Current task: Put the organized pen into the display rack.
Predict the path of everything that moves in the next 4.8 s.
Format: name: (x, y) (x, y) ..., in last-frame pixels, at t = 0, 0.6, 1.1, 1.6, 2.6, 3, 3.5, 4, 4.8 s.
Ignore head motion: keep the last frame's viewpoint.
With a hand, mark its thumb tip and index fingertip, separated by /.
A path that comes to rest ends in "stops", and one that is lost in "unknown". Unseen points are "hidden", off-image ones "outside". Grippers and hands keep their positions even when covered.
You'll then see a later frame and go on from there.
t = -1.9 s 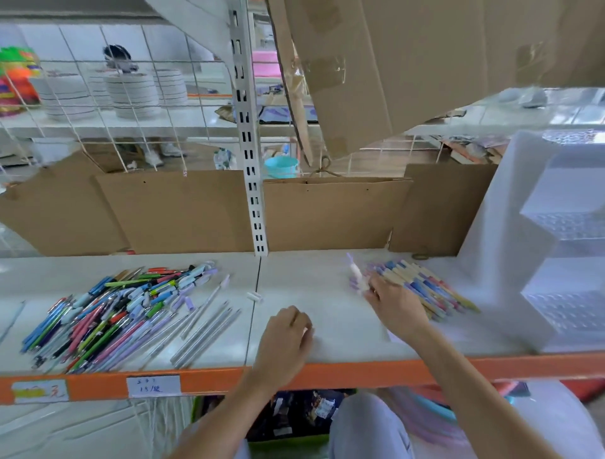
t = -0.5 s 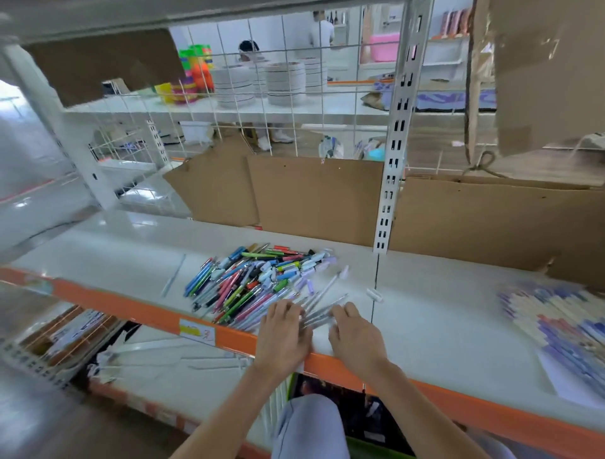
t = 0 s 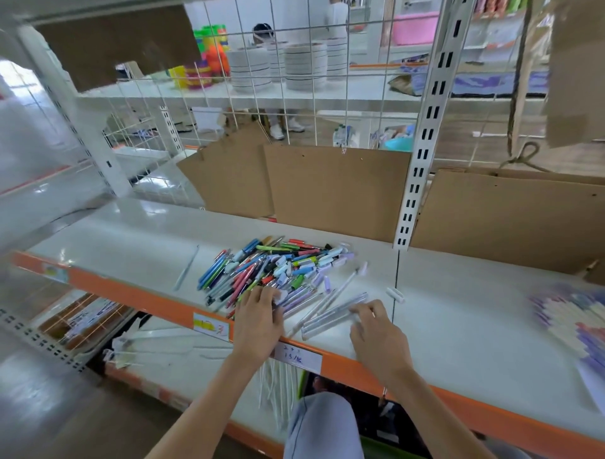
white pen cap: (395, 295) (395, 295) (395, 295) (395, 295) (395, 295) (395, 295) (393, 294) (393, 297) (440, 315)
left hand: (278, 303)/(277, 292) (287, 311)/(284, 307) (283, 313)/(281, 304) (282, 287)/(279, 275) (301, 317)/(309, 316) (321, 300)/(317, 299) (342, 302)/(333, 299) (340, 300)/(330, 302) (361, 321)/(358, 318)
right hand: (357, 318)/(351, 303) (359, 317)/(352, 305) (359, 317)/(352, 306) (360, 317)/(352, 305) (360, 318)/(353, 306) (364, 317)/(358, 309) (399, 297)/(401, 296) (394, 296)/(395, 297) (460, 335)/(454, 324)

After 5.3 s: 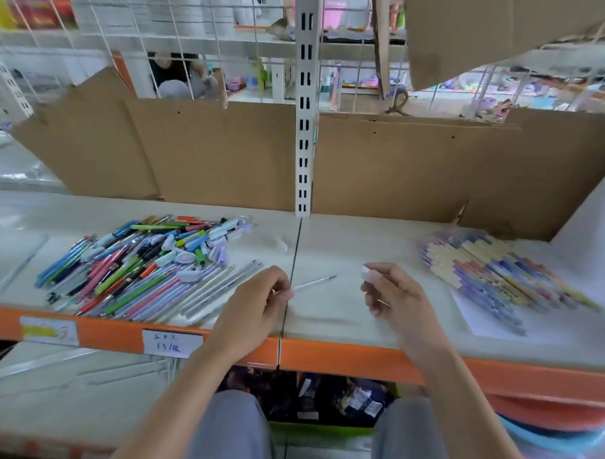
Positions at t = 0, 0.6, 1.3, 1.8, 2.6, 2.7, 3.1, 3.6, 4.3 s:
clear white pen: (295, 288) (304, 292) (319, 281) (345, 274) (390, 279) (395, 280) stops
white pen cap: (369, 274) (355, 283) (355, 260) (369, 246) (381, 251) stops
clear slim pen: hidden hidden hidden hidden hidden hidden (253, 283) (296, 286) (304, 287)
translucent white pen cap: (282, 245) (282, 245) (282, 245) (282, 245) (282, 245) (282, 245) (291, 244) (354, 271) (343, 277)
left hand: (289, 290)/(288, 293) (296, 295)/(294, 293) (310, 286)/(310, 301) (336, 279)/(341, 302) (251, 282)/(244, 279) (252, 281)/(246, 282) (252, 279)/(249, 282) (299, 285)/(301, 283) (310, 286)/(301, 296)
right hand: (366, 273)/(359, 272) (356, 283)/(345, 275) (349, 258)/(341, 267) (356, 249)/(352, 270) (368, 257)/(367, 250) (328, 252)/(329, 251) (292, 241)/(299, 252) (352, 273)/(345, 273) (329, 276)/(321, 286)

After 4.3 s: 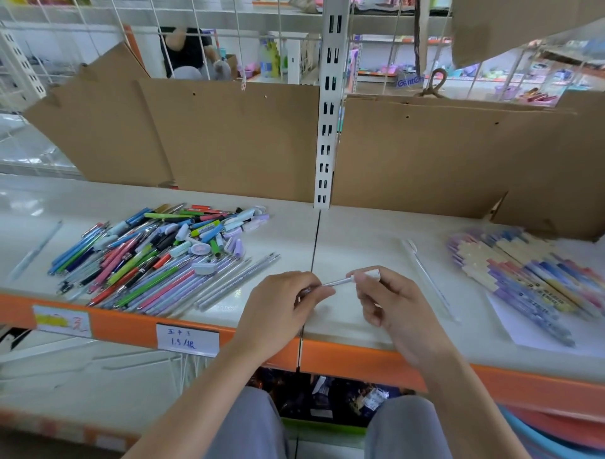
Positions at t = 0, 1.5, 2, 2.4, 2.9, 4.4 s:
clear slim pen: (326, 285) hidden (409, 286) stops
translucent white pen cap: (370, 275) hidden (387, 250) stops
pale blue slim pen: hidden hidden hidden hidden (261, 271) (301, 269)
pale blue pen cap: hidden hidden hidden (262, 237) (311, 266) (331, 259)
left hand: (334, 284)/(323, 294) (234, 267)/(223, 261) (181, 276)/(172, 257) (221, 265)/(211, 264) (268, 269)/(255, 262) (298, 270)/(292, 276)
right hand: (355, 274)/(345, 284) (357, 244)/(351, 239) (195, 257)/(203, 249) (261, 238)/(268, 240) (306, 267)/(301, 267) (319, 258)/(315, 269)

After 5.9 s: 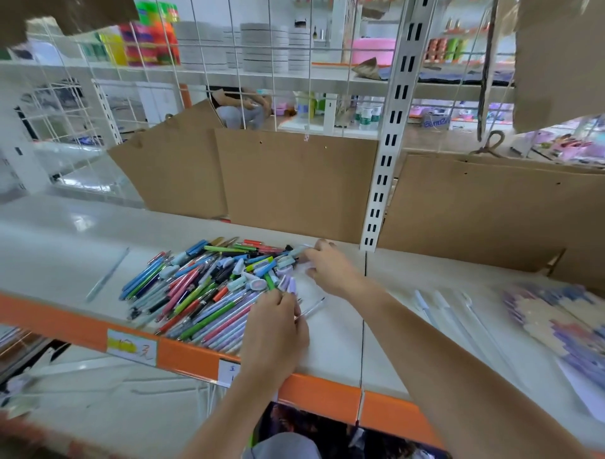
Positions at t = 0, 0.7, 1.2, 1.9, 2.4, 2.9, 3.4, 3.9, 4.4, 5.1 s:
clear gray pen: (308, 310) (349, 322) (362, 335) (360, 327) (402, 343) (411, 338) (421, 333) (430, 328) stops
clear pen cap: (304, 253) (388, 312) (389, 317) (380, 308) (380, 296) (414, 300) stops
left hand: (300, 305)/(300, 302) (343, 319)/(340, 322) (353, 329)/(345, 333) (351, 321)/(347, 335) (282, 302)/(277, 302) (284, 304)/(281, 306) (290, 305)/(285, 306) (289, 306)/(286, 302) (290, 310)/(283, 319) (268, 296)/(265, 306)
right hand: (308, 263)/(302, 254) (392, 310)/(385, 317) (396, 311)/(387, 318) (367, 314)/(364, 320) (376, 306)/(388, 312) (327, 253)/(321, 249) (317, 259)/(308, 241) (332, 290)/(321, 287) (330, 278)/(322, 278) (334, 295)/(332, 293)

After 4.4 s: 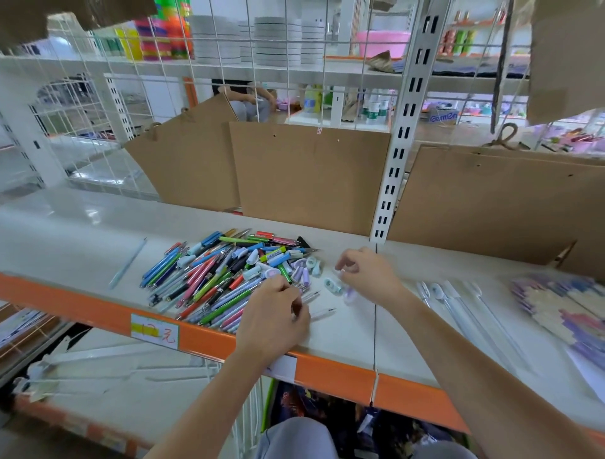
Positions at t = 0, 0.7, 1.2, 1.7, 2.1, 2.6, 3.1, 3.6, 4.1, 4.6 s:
lavender pen: hidden hidden hidden (293, 283) (365, 320) (374, 320) (379, 306) (428, 336) (449, 336) (470, 336)
lavender pen cap: hidden hidden (364, 266) (397, 321) (420, 317) (402, 317) (404, 294) (415, 281) (425, 289) (436, 296)
clear silver-tipped pen: (317, 315) (317, 315) (317, 315) (317, 315) (317, 315) (317, 315) (317, 315) (340, 328) (331, 319) (332, 320)
clear grayish pen cap: hidden hidden (341, 272) (341, 272) (341, 272) (341, 272) (341, 272) (341, 272) (341, 272) (387, 296)
left hand: (305, 298)/(298, 307) (283, 285)/(280, 294) (289, 290)/(289, 289) (294, 283)/(296, 287) (363, 315)/(355, 317) (371, 314)/(369, 315) (370, 303)/(371, 323) (331, 314)/(325, 302) (323, 305)/(323, 301) (328, 306)/(326, 302)
right hand: (342, 268)/(334, 268) (346, 284)/(344, 282) (361, 264)/(356, 268) (383, 316)/(381, 320) (404, 313)/(397, 315) (389, 316)/(382, 320) (379, 294)/(377, 303) (413, 289)/(415, 299) (387, 275)/(380, 267) (371, 294)/(365, 280)

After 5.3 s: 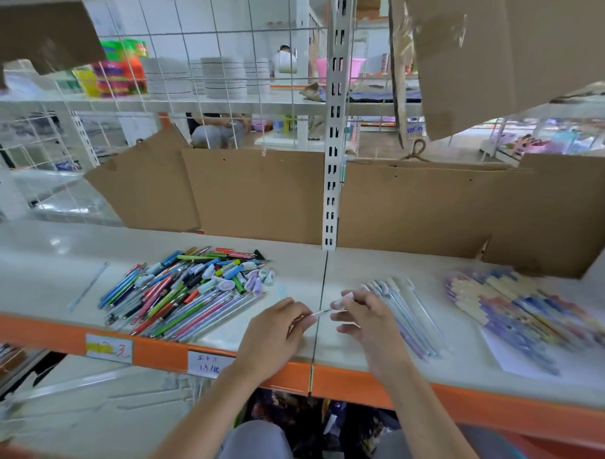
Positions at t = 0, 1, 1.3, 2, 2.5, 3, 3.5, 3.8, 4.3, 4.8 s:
clear silver-tipped pen: (317, 313) (304, 310) (305, 307) (375, 303) (393, 325) stops
clear grayish pen cap: (342, 301) (327, 300) (329, 293) (366, 288) stops
light blue slim pen: hidden hidden hidden hidden (252, 309) (257, 307) (298, 304) (307, 310) (309, 308) (307, 313)
mint blue pen cap: (283, 292) (283, 292) (283, 292) (283, 292) (286, 294) (334, 308) (342, 301) (339, 302) (340, 302) (328, 308)
left hand: (316, 312)/(312, 312) (303, 304)/(302, 315) (312, 303)/(306, 314) (243, 302)/(244, 295) (240, 293)/(237, 296) (255, 301)/(242, 298) (300, 296)/(298, 295) (303, 303)/(305, 301) (303, 304)/(303, 307) (304, 308)/(304, 317)
right hand: (344, 297)/(338, 297) (322, 300)/(317, 308) (314, 297)/(309, 304) (378, 287)/(369, 281) (286, 294)/(292, 293) (327, 309)/(329, 309) (343, 300)/(335, 302) (339, 302)/(333, 304) (339, 303)/(334, 307) (327, 307)/(321, 314)

